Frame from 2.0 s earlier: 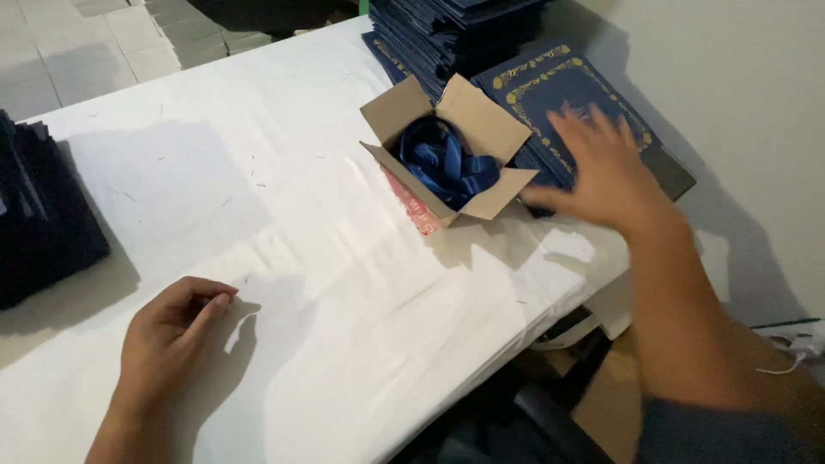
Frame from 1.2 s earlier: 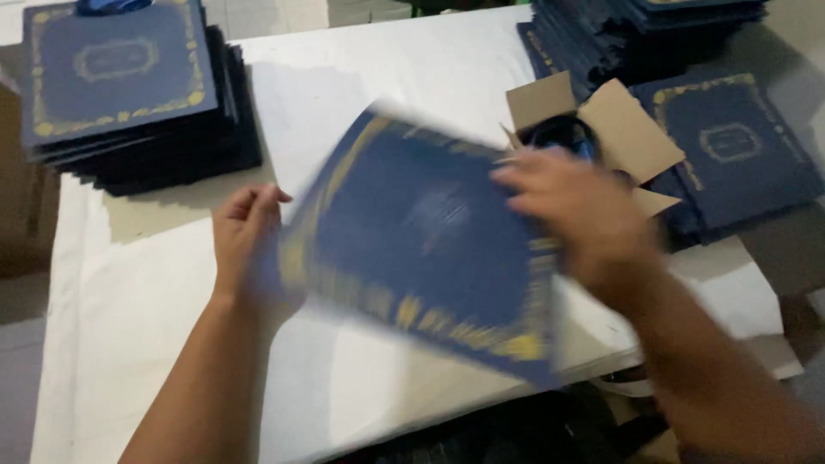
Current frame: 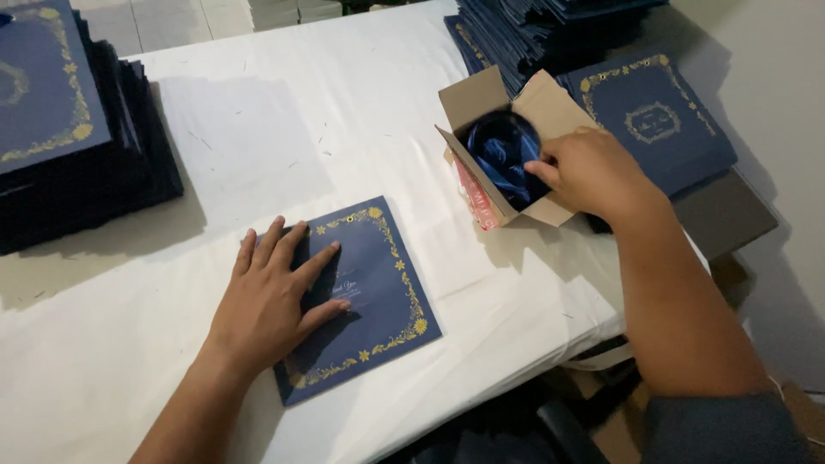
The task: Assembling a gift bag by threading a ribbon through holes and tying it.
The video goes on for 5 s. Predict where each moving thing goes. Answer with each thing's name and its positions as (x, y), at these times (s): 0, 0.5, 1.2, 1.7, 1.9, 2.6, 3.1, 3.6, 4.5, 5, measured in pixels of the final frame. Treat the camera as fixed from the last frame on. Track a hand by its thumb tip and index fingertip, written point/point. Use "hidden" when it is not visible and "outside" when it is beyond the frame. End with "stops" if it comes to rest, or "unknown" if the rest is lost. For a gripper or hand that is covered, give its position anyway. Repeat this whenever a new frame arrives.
blue satin ribbon: (531, 174) (542, 143) (348, 317) (422, 305) (432, 283) (449, 236) (442, 224) (442, 217) stops
left hand: (349, 302)/(337, 247) (346, 302)/(332, 249) (349, 340)/(347, 283) (351, 339)/(344, 339) (342, 324)/(331, 337) (341, 312)/(342, 292) (319, 261)/(316, 282) (319, 263)/(315, 260) (323, 264)/(322, 246) (323, 267)/(329, 257)
right hand: (532, 164)/(547, 173) (560, 118)/(563, 120) (331, 336)/(347, 323) (506, 277)/(514, 277) (546, 253)/(557, 258) (317, 313)/(298, 272) (344, 261)/(341, 256) (332, 263)/(329, 227) (344, 258)/(344, 258) (340, 259)/(337, 262)

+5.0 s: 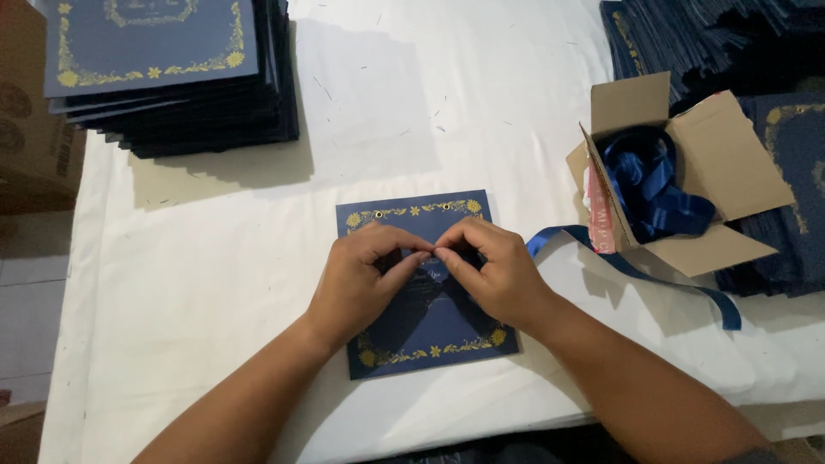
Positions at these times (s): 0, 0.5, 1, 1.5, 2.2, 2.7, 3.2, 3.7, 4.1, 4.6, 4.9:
navy gift bag with gold floral border: (425, 281) (425, 281) (425, 281) (425, 281) (425, 281) (425, 281) (425, 281) (425, 281) (425, 282) (421, 318) (424, 312)
blue satin ribbon: (562, 232) (563, 235) (562, 237) (564, 237) (564, 239) (567, 242) (566, 238) (572, 242) (582, 237) stops
left hand: (424, 252)/(432, 244) (420, 260)/(425, 246) (423, 257)/(425, 238) (423, 259)/(427, 252) (417, 262)/(427, 256) (418, 260)/(428, 257) (422, 261)/(424, 263) (426, 246)/(432, 254) (437, 218)/(432, 195) (433, 237)/(428, 220) (426, 233)/(425, 216)
right hand: (441, 249)/(436, 250) (438, 256)/(432, 250) (443, 251)/(436, 234) (442, 250)/(433, 246) (439, 257)/(430, 258) (443, 249)/(433, 258) (434, 254)/(433, 262) (439, 253)/(438, 256) (467, 220)/(475, 223) (457, 234)/(462, 235) (462, 229)/(465, 234)

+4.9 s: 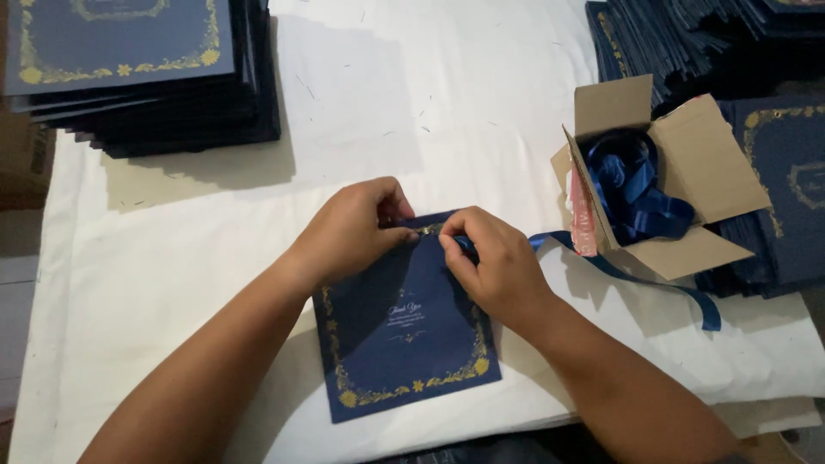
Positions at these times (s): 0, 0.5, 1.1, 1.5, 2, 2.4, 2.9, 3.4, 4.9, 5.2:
navy gift bag with gold floral border: (406, 316) (428, 334) (440, 336) (440, 333) (440, 333) (441, 335) (445, 340) (438, 336) (432, 346) (432, 346)
blue satin ribbon: (558, 237) (555, 234) (551, 231) (552, 230) (553, 230) (552, 231) (456, 259) (442, 250) (387, 271) (395, 259)
left hand: (407, 236)/(406, 219) (401, 234)/(424, 257) (426, 254)/(436, 250) (424, 250)/(428, 247) (426, 253)/(429, 248) (423, 253)/(422, 236) (361, 184)/(355, 159) (438, 256)/(427, 225) (408, 283)/(408, 270) (395, 255)/(373, 223)
right hand: (443, 233)/(446, 238) (435, 247)/(443, 252) (437, 250)/(443, 257) (435, 248)/(441, 254) (433, 252)/(441, 257) (423, 278)/(429, 213) (422, 273)/(448, 236) (467, 237)/(465, 235) (377, 304)/(371, 232) (376, 282)/(379, 228)

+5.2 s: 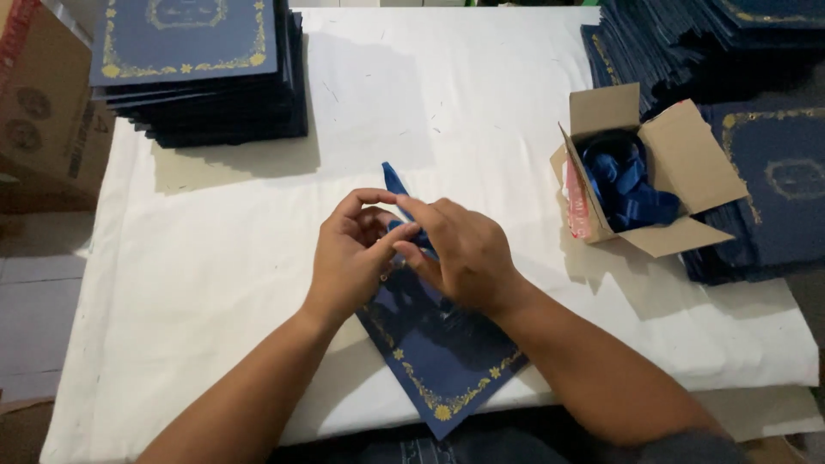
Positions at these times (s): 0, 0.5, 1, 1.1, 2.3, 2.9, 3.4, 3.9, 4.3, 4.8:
blue satin ribbon: (412, 229) (418, 207) (417, 206) (417, 205) (425, 197) (427, 197) (428, 196) (420, 199) stops
left hand: (413, 226)/(393, 199) (400, 218)/(392, 190) (398, 224)/(402, 204) (398, 222)/(404, 207) (402, 226)/(407, 208) (402, 228)/(405, 206) (403, 232)/(408, 218) (401, 234)/(403, 226) (397, 240)/(405, 233) (395, 232)/(406, 222)
right hand: (396, 247)/(400, 200) (412, 224)/(411, 226) (420, 209)/(417, 229) (421, 210)/(418, 230) (419, 221)/(418, 230) (418, 223)/(415, 228) (416, 225)/(413, 229) (414, 226)/(404, 225) (407, 233)/(403, 231) (415, 224)/(412, 232)

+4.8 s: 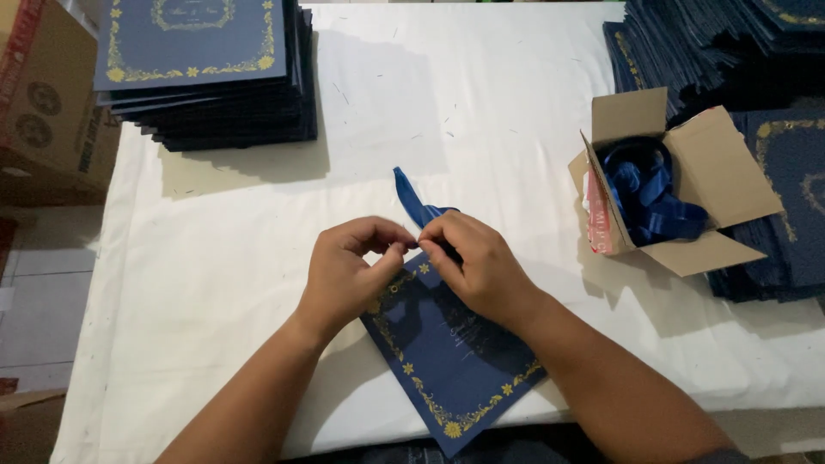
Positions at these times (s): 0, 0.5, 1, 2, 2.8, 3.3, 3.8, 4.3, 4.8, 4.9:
navy gift bag with gold floral border: (451, 333) (451, 333) (451, 333) (456, 303) (467, 303) (470, 307) (470, 308) (469, 308) (443, 356) (440, 361)
blue satin ribbon: (432, 215) (432, 220) (434, 221) (443, 199) (443, 202) (442, 204) (440, 205) (442, 200) (404, 276) (405, 288)
left hand: (404, 246)/(414, 235) (412, 246)/(417, 249) (412, 247)/(418, 264) (399, 256)/(401, 256) (405, 265)/(418, 264) (408, 274)/(416, 267) (405, 277)/(413, 269) (399, 275)/(413, 256) (348, 219)/(339, 177) (339, 207)/(330, 175)
right hand: (424, 239)/(420, 246) (418, 245)/(416, 248) (418, 252)/(420, 254) (409, 261)/(418, 264) (413, 266)/(422, 271) (415, 270)/(423, 275) (414, 274)/(422, 278) (398, 292)/(396, 250) (396, 310)/(404, 270) (395, 319)/(401, 276)

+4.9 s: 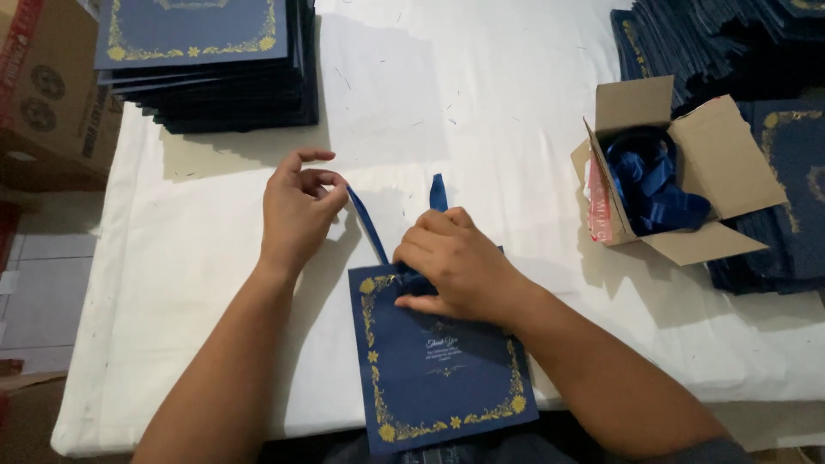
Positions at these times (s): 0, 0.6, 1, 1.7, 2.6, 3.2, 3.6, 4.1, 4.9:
blue satin ribbon: (407, 273) (421, 263) (424, 265) (422, 271) (427, 272) (429, 261) (427, 262) (430, 239) (431, 236)
left hand: (343, 191)/(334, 159) (383, 245)/(367, 255) (387, 226)/(374, 232) (386, 225)/(366, 231) (392, 204)/(379, 203) (414, 164)/(410, 157) (416, 165)/(408, 136) (433, 170)/(432, 167) (411, 154)/(419, 152)
right hand: (397, 303)/(403, 260) (445, 248)/(463, 242) (450, 220)/(460, 222) (441, 228)/(463, 235) (450, 197)/(468, 183) (446, 164)/(448, 161) (435, 166)/(435, 167) (433, 166)/(440, 176) (424, 172)/(427, 173)

